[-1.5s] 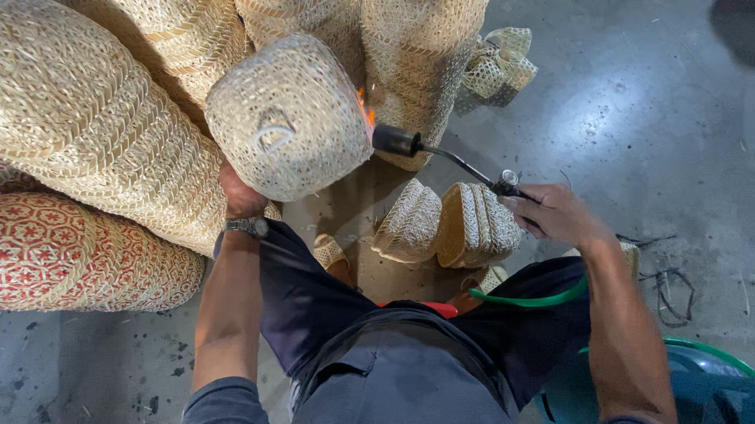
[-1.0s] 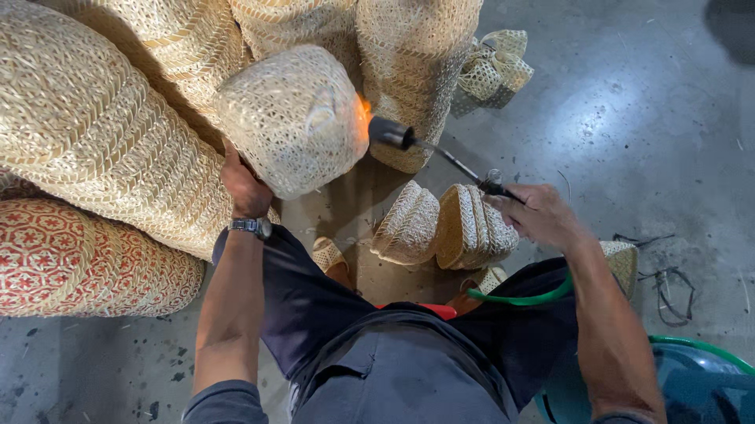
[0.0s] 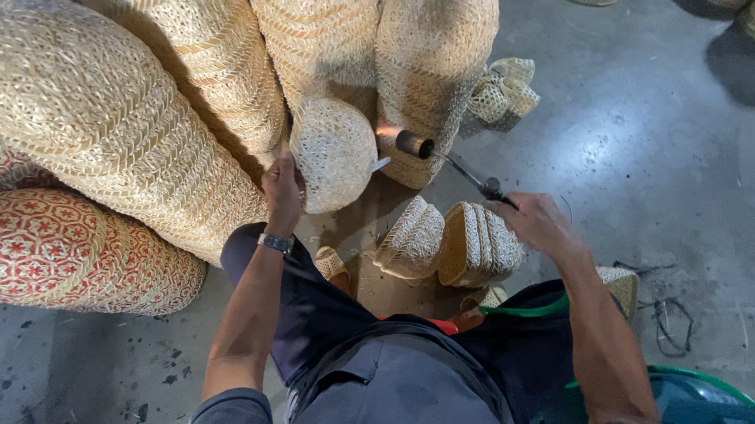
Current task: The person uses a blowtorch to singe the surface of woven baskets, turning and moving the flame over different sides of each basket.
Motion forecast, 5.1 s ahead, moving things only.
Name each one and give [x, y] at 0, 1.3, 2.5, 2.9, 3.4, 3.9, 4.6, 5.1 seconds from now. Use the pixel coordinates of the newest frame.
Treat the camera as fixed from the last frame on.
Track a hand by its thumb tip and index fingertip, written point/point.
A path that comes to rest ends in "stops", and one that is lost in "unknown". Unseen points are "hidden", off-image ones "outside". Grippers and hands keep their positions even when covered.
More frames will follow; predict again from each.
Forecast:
gas blowtorch: [460, 168] [433, 187] [445, 190] [474, 158] [474, 173] [471, 157] [446, 194] [523, 150]
woven basket with loop handle: [333, 154] [311, 143] [305, 124] [308, 139] [312, 144] [336, 162] [325, 153] [342, 151]
left hand: [288, 151]/[300, 169] [278, 168]/[290, 161] [246, 158]/[260, 142] [238, 138]/[250, 129] [237, 139]/[247, 130] [285, 148]/[291, 140] [277, 156]/[283, 149] [287, 149]/[294, 148]
right hand: [489, 204]/[505, 224] [470, 229]/[476, 231] [489, 230]/[498, 251] [527, 199]/[531, 221] [524, 215]/[528, 236] [520, 194]/[535, 222] [489, 227]/[472, 224] [545, 198]/[545, 220]

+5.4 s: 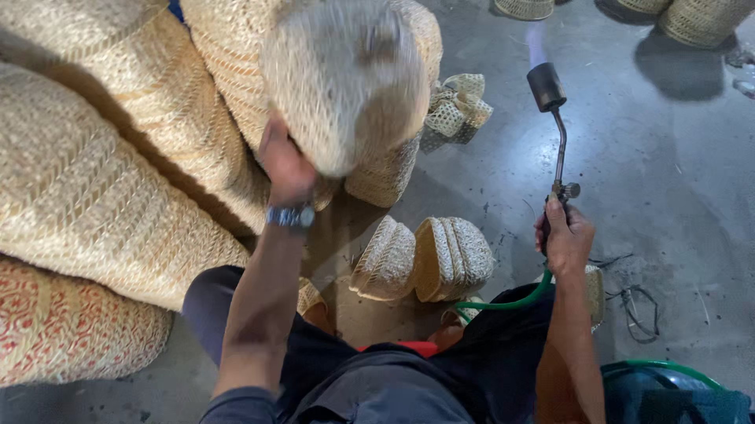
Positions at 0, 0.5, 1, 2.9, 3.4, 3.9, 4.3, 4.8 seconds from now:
gas blowtorch: [562, 147] [561, 136] [541, 131] [523, 133] [526, 134] [534, 131] [531, 133] [509, 167]
woven basket with loop handle: [344, 80] [368, 13] [377, 23] [394, 38] hidden hidden hidden hidden
woven basket with loop handle: [373, 256] [373, 256] [373, 256] [373, 256] [373, 256] [373, 256] [376, 260] [379, 229]
square woven basket: [394, 261] [394, 261] [394, 261] [394, 261] [394, 261] [394, 261] [398, 263] [414, 226]
left hand: [276, 114]/[290, 95] [323, 39]/[332, 32] [357, 18]/[317, 8] [373, 5]/[372, 2] unknown
right hand: [552, 197]/[542, 218] [551, 184]/[539, 201] [532, 176]/[522, 195] [519, 171]/[513, 190] [521, 173]/[516, 194] [528, 173]/[522, 192] [525, 171]/[520, 191] [481, 214]/[487, 221]

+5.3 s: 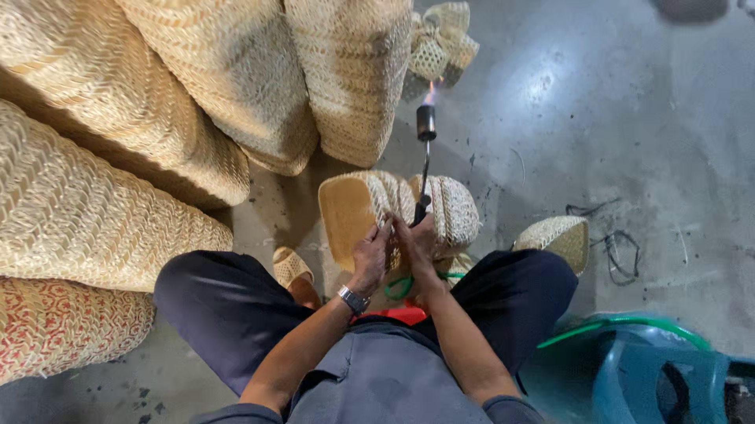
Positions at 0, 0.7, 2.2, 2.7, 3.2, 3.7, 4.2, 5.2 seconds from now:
gas blowtorch: [426, 165] [478, 151] [345, 190] [355, 176] [368, 166] [411, 162] [402, 185] [446, 121]
woven basket with loop handle: [356, 220] [360, 209] [332, 163] [326, 175] [313, 172] [309, 166] [280, 144] [339, 166]
square woven basket: [393, 210] hidden [307, 271] stops
left hand: [387, 224]/[393, 221] [372, 260]/[381, 254] [313, 212]/[312, 196] [303, 216]/[283, 194] [280, 209]/[260, 184] [284, 209]/[269, 180] [280, 201]/[266, 175] [354, 224]/[354, 220]
right hand: [391, 214]/[417, 220] [445, 207]/[452, 222] [384, 229]/[392, 228] [385, 220]/[397, 222] [406, 208]/[417, 217] [436, 205]/[449, 226] [426, 223]/[443, 240] [408, 186]/[426, 195]

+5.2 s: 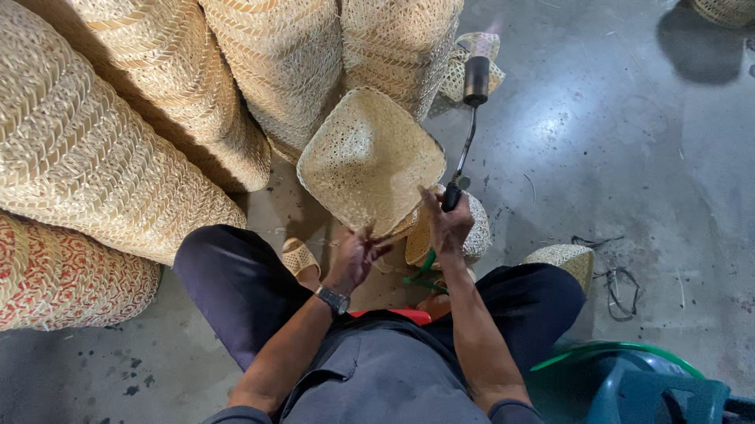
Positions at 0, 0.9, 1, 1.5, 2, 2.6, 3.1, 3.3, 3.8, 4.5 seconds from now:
gas blowtorch: [470, 135] [471, 141] [472, 141] [403, 205] [370, 194] [364, 169] [411, 162] [410, 165] [413, 166] [412, 158]
woven basket with loop handle: [369, 161] [416, 248] [418, 247] [369, 179] [355, 155] [346, 159] [332, 156] [325, 152] [305, 141] [312, 137]
left hand: [368, 223]/[367, 220] [358, 242]/[365, 233] [360, 243]/[366, 235] [323, 209]/[333, 203] [313, 201]/[319, 193] [312, 203]/[311, 192] [302, 204]/[293, 187] [298, 202]/[289, 184] [286, 197]/[294, 188] [292, 198]/[295, 188]
right hand: [427, 191]/[441, 202] [465, 210]/[477, 210] [465, 208]/[475, 208] [432, 234]/[437, 233] [405, 224]/[414, 230] [404, 211]/[411, 217] [442, 205]/[451, 224] [442, 210]/[448, 225] [442, 208]/[453, 226] [441, 204]/[450, 218]

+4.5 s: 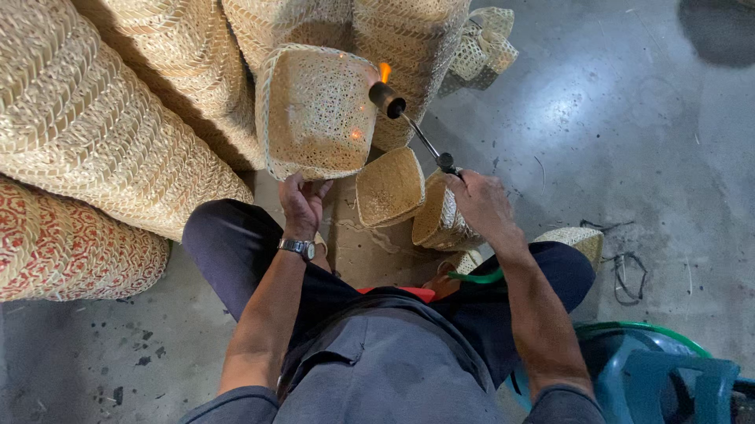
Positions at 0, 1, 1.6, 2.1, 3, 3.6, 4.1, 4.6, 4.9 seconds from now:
gas blowtorch: [420, 133] [391, 173] [364, 156] [376, 157] [517, 149] [430, 169] [451, 160] [446, 149] [427, 155]
woven basket with loop handle: [319, 112] [327, 118] [359, 129] [357, 154] [378, 171] [336, 157] [314, 137] [312, 137] [301, 124]
left hand: [298, 174]/[301, 164] [303, 178]/[308, 177] [323, 185]/[330, 181] [321, 191]/[323, 189] [363, 174]/[350, 148] [295, 147]/[297, 154] [243, 129]/[250, 132] [238, 130]/[241, 127] [235, 132]/[243, 137]
right hand: [449, 180]/[458, 195] [419, 199]/[425, 213] [401, 192]/[408, 200] [413, 202]/[418, 206] [508, 201]/[508, 222] [467, 210]/[477, 231] [488, 204]/[499, 227] [492, 195]/[500, 221] [474, 201]/[482, 224]

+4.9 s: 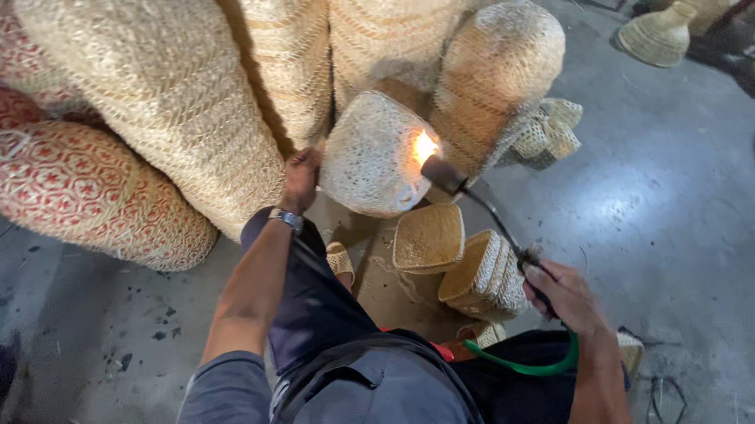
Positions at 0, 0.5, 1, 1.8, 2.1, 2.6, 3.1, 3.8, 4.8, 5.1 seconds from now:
gas blowtorch: [491, 212] [505, 208] [503, 217] [510, 207] [485, 194] [466, 215] [467, 211] [509, 199] [463, 225] [513, 219]
woven basket with loop handle: [377, 154] [379, 148] [382, 135] [381, 141] [404, 161] [381, 153] [380, 155] [375, 142] [381, 123] [378, 156]
left hand: [319, 147]/[325, 153] [316, 156]/[332, 152] [318, 178]/[345, 152] [322, 151]/[330, 151] [359, 171]/[361, 182] [354, 172]/[362, 168] [340, 177]/[351, 171] [320, 161]/[329, 156] [334, 163]/[348, 152] [331, 187]/[341, 176]
right hand: [528, 268]/[531, 292] [537, 260]/[539, 283] [529, 265]/[535, 291] [532, 259]/[535, 283] [513, 246]/[513, 267] [496, 260]/[496, 268] [502, 259]/[505, 275] [534, 251]/[536, 271] [498, 272]/[499, 289] [539, 273]/[538, 298]

